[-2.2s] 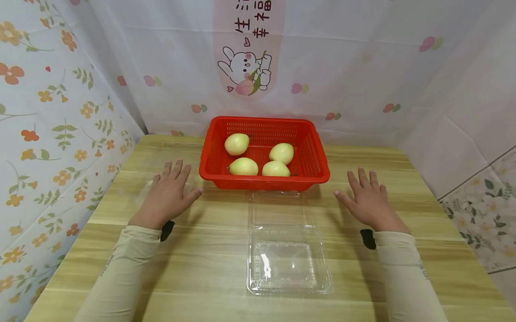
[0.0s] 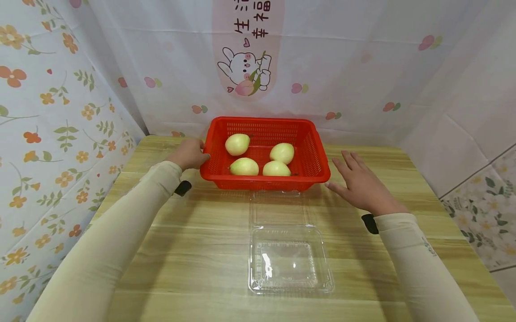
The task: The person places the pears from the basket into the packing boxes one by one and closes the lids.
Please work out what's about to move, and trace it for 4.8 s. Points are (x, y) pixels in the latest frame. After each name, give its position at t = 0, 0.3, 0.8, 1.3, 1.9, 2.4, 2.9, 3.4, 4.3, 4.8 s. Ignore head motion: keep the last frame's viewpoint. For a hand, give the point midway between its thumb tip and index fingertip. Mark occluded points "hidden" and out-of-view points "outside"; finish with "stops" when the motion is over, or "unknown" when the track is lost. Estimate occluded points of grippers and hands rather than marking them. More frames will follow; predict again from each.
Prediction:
right hand: (333, 172) (332, 170) (325, 164) (320, 157) (314, 149) (305, 147) (298, 147) (292, 148) (287, 142) (282, 143)

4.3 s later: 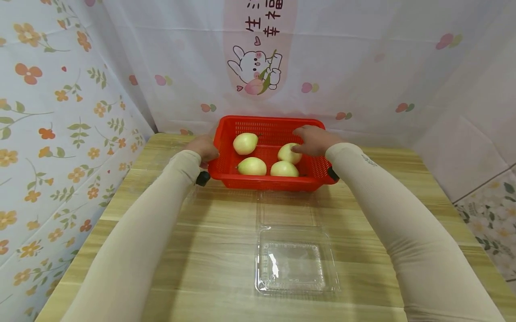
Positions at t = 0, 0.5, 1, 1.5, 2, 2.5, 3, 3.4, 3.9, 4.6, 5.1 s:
right hand: (296, 142) (291, 143) (291, 145) (288, 149) (287, 151) (287, 153) (288, 154) (290, 154) (289, 153) stops

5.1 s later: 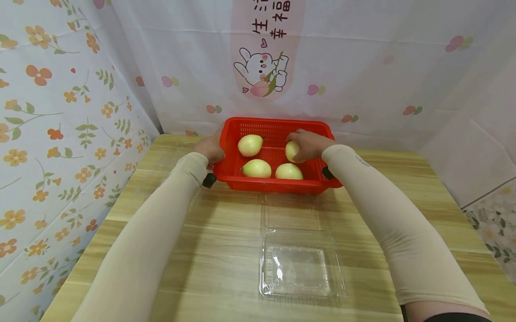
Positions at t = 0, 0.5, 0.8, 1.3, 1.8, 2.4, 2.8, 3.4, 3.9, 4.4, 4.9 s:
pale yellow pear: (296, 151) (297, 152) (298, 152) (302, 152) (304, 153) (304, 156) (306, 158) (311, 161) (315, 163) (321, 168) (321, 174)
right hand: (294, 153) (295, 153) (296, 152) (299, 152) (302, 154) (303, 157) (305, 160) (311, 162) (315, 164) (322, 170) (322, 176)

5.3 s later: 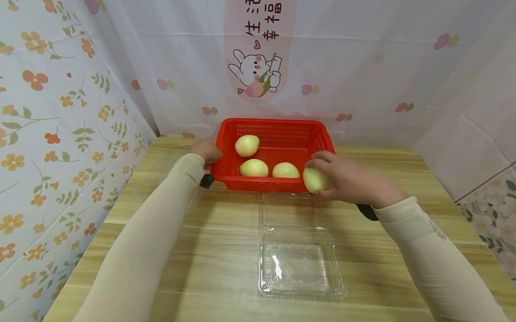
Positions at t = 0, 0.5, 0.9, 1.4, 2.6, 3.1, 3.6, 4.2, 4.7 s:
pale yellow pear: (316, 180) (318, 189) (320, 197) (322, 209) (315, 243) (315, 252) (314, 259) (314, 266) (312, 269)
right hand: (316, 182) (318, 193) (320, 200) (321, 213) (314, 247) (315, 257) (315, 262) (314, 272) (314, 276)

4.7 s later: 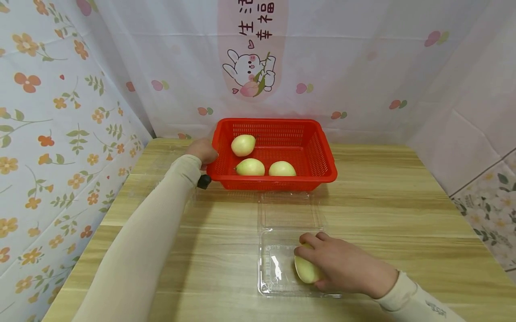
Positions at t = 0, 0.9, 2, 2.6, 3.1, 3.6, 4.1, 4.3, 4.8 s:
right hand: (310, 273) (305, 265) (306, 265) (304, 244) (302, 202) (300, 179) (296, 171) (296, 168) (293, 162)

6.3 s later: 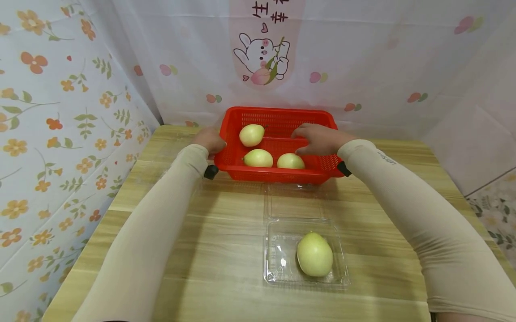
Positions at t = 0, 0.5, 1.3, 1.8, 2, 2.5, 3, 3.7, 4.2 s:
right hand: (297, 148) (292, 153) (286, 159) (285, 162) (287, 163) (292, 165) (294, 166) (296, 160) (295, 159)

